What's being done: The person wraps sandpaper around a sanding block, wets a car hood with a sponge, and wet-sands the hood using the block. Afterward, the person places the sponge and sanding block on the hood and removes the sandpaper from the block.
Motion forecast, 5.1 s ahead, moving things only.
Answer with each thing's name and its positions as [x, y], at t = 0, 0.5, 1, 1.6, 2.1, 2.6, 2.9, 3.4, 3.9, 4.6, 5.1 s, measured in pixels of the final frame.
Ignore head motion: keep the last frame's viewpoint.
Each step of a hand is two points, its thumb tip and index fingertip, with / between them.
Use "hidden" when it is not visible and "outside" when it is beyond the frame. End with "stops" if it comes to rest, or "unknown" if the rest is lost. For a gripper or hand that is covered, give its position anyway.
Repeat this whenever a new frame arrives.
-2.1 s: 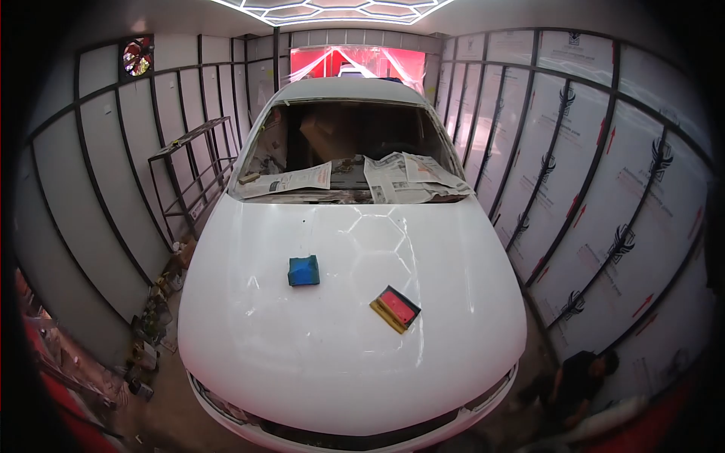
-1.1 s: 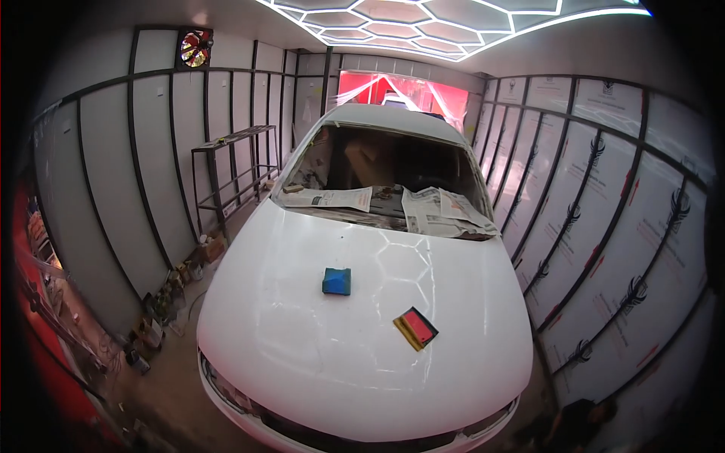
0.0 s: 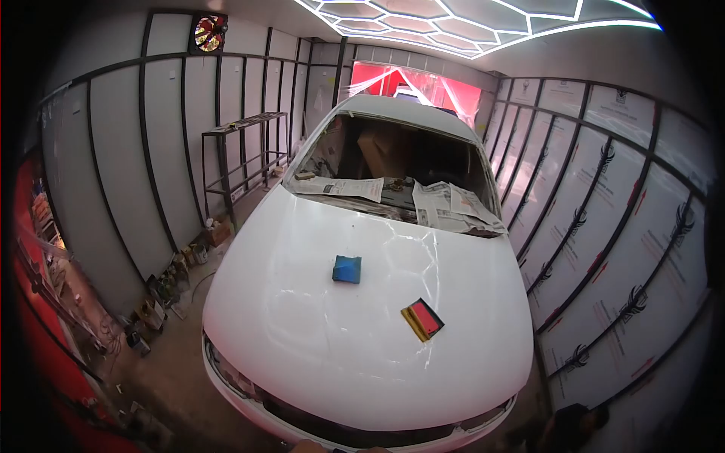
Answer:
left hand: outside outside outside outside outside outside outside outside outside [334, 332]/[328, 313] [365, 286]/[353, 273]
right hand: outside outside outside outside outside outside outside outside outside [411, 338]/[441, 309] [414, 333]/[420, 320]

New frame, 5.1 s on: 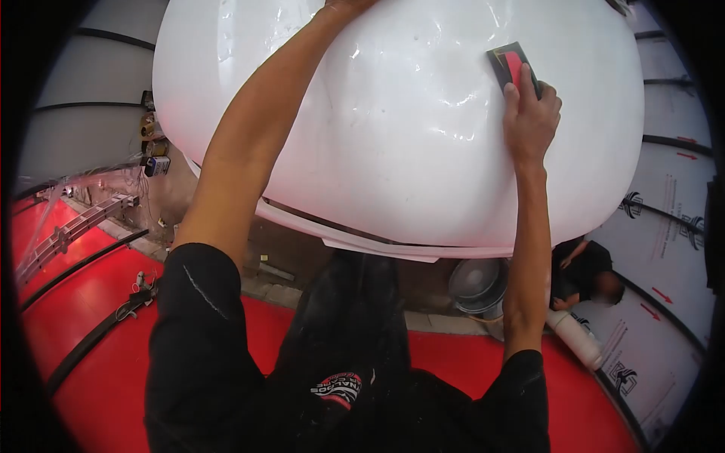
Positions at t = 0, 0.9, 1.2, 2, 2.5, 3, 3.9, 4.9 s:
blue-green sponge: outside [337, 8] outside outside outside stops
red sanding block: [515, 70] [393, 65] outside [381, 88] outside outside outside outside
gray sandpaper with yellow backing: [505, 68] [379, 65] outside [366, 90] outside outside outside outside
left hand: outside [355, 8]/[330, 11] outside [250, 2]/outside outside outside outside outside
right hand: [506, 88]/[520, 68] [398, 89]/[393, 55] outside [396, 103]/[374, 71] outside outside outside outside

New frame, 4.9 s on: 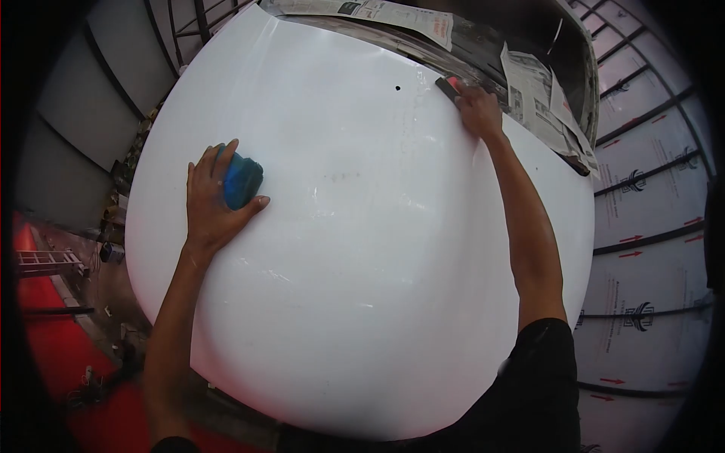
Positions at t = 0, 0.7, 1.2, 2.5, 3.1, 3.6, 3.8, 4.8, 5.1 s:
blue-green sponge: [240, 180] [242, 174] [247, 166] [219, 338] [220, 335] [221, 335] [210, 278] [227, 195] [229, 196]
red sanding block: [454, 85] [414, 377] [406, 180] [343, 372] [304, 192] [337, 370] [373, 408] [360, 368] [357, 174]
gray sandpaper with yellow backing: [446, 87] [406, 381] [397, 185] [335, 376] [297, 200] [329, 374] [363, 411] [349, 370] [345, 179]
left hand: [258, 200]/[234, 141] [261, 190]/[231, 143] [254, 182]/[231, 142] [245, 347]/[206, 319] [246, 348]/[208, 315] [244, 343]/[212, 316] [230, 291]/[199, 253] [248, 220]/[218, 166] [248, 219]/[221, 164]
right hand: [457, 100]/[456, 86] [416, 392]/[415, 378] [409, 203]/[410, 177] [351, 388]/[347, 376] [310, 213]/[305, 186] [344, 387]/[344, 370] [375, 413]/[371, 401] [354, 381]/[352, 364] [355, 201]/[350, 166]

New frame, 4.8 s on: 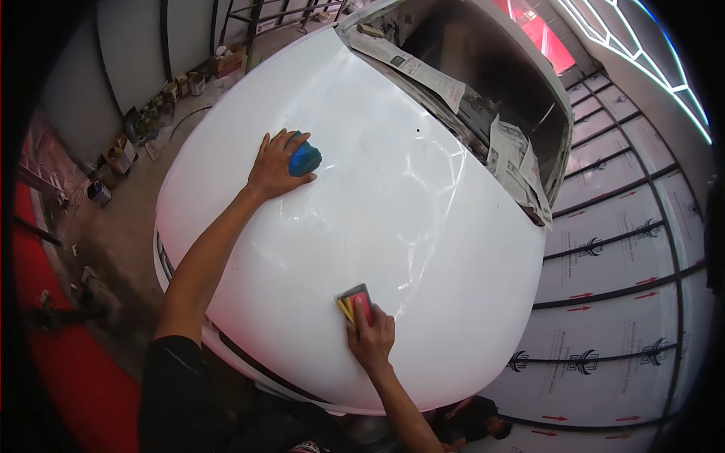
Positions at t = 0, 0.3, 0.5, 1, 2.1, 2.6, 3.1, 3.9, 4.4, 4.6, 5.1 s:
red sanding block: [360, 306] [388, 173] [405, 108] [369, 232] [387, 261] [445, 171] [418, 223] [435, 128] [373, 321] [386, 296] [420, 132]
gray sandpaper with yellow backing: [351, 307] [380, 174] [400, 106] [360, 232] [378, 263] [438, 170] [410, 223] [429, 127] [366, 323] [379, 299] [414, 133]
right hand: [350, 321]/[357, 298] [382, 189]/[385, 167] [399, 111]/[407, 106] [359, 249]/[368, 224] [378, 281]/[387, 257] [440, 181]/[443, 169] [412, 241]/[417, 219] [432, 135]/[436, 124] [375, 337]/[374, 320] [391, 311]/[386, 292] [421, 143]/[420, 128]

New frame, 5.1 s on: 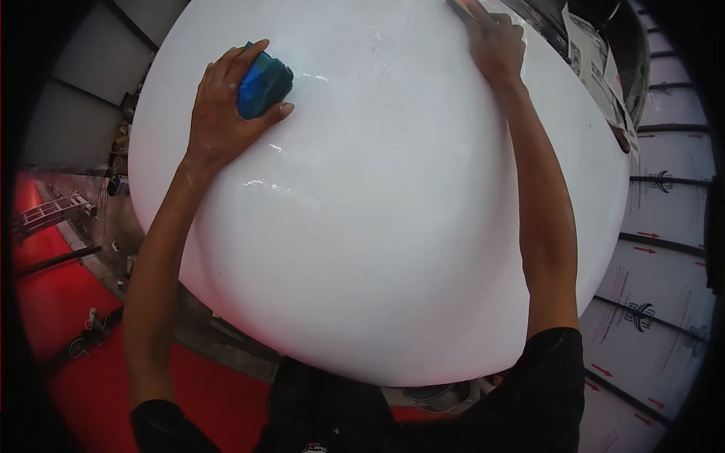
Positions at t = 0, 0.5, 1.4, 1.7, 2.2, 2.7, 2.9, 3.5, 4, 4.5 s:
blue-green sponge: [263, 84] [266, 88] [370, 309] [392, 305] [486, 302] [477, 300] stops
red sanding block: [470, 7] [432, 119] [456, 354] [457, 355] [458, 361] hidden hidden hidden hidden hidden
gray sandpaper with yellow backing: [460, 8] [418, 123] [449, 357] [446, 358] [446, 360] [461, 374] [422, 395] [373, 392] [377, 400] [385, 404]
left hand: [285, 102]/[271, 42] [281, 98]/[256, 41] [384, 320]/[391, 300] [403, 315]/[408, 294] [479, 321]/[505, 286] [455, 374]/[445, 344] [426, 400]/[412, 377] [361, 385]/[349, 367] [368, 405]/[366, 392] [373, 404]/[375, 392]
right hand: [475, 23]/[470, 1] [427, 148]/[424, 118] [438, 364]/[463, 361] [440, 364]/[462, 358] [436, 367]/[459, 360] [462, 377]/[455, 364] [440, 396]/[418, 384] [407, 396]/[383, 376] [399, 392]/[382, 377] [436, 400]/[393, 387]

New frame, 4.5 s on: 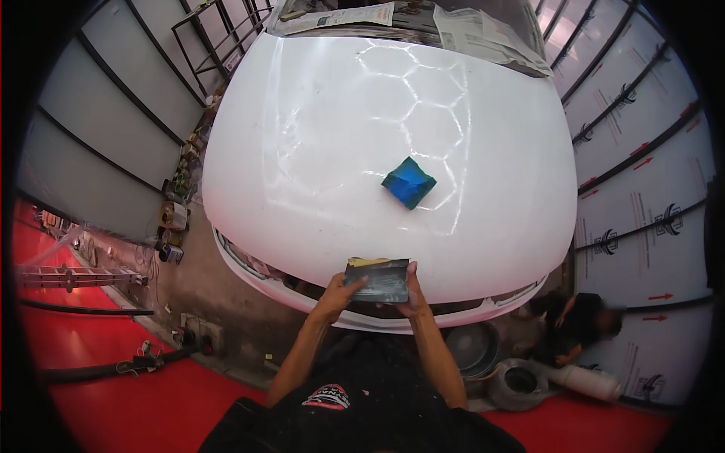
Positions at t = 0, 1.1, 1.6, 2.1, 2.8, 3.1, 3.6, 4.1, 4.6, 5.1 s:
gray sandpaper with yellow backing: [377, 281] [359, 273] [371, 277] [381, 282] [373, 278] [366, 284] [387, 302] [387, 306] [390, 308] [381, 298]
left hand: [366, 278]/[370, 277] [360, 295]/[363, 284] [367, 287]/[367, 280] [396, 319]/[372, 278] [366, 295]/[374, 297] [343, 287]/[356, 290] [384, 312]/[381, 303] [374, 303]/[377, 297] [385, 318]/[388, 306] [376, 291]/[381, 281]
right hand: [414, 261]/[379, 262] [461, 203]/[474, 200] [386, 274]/[379, 274] [381, 271]/[378, 274] [376, 282]/[371, 275] [373, 291]/[368, 289] [402, 298]/[396, 289] [401, 299]/[395, 291] [399, 304]/[394, 291] [376, 327]/[374, 291]

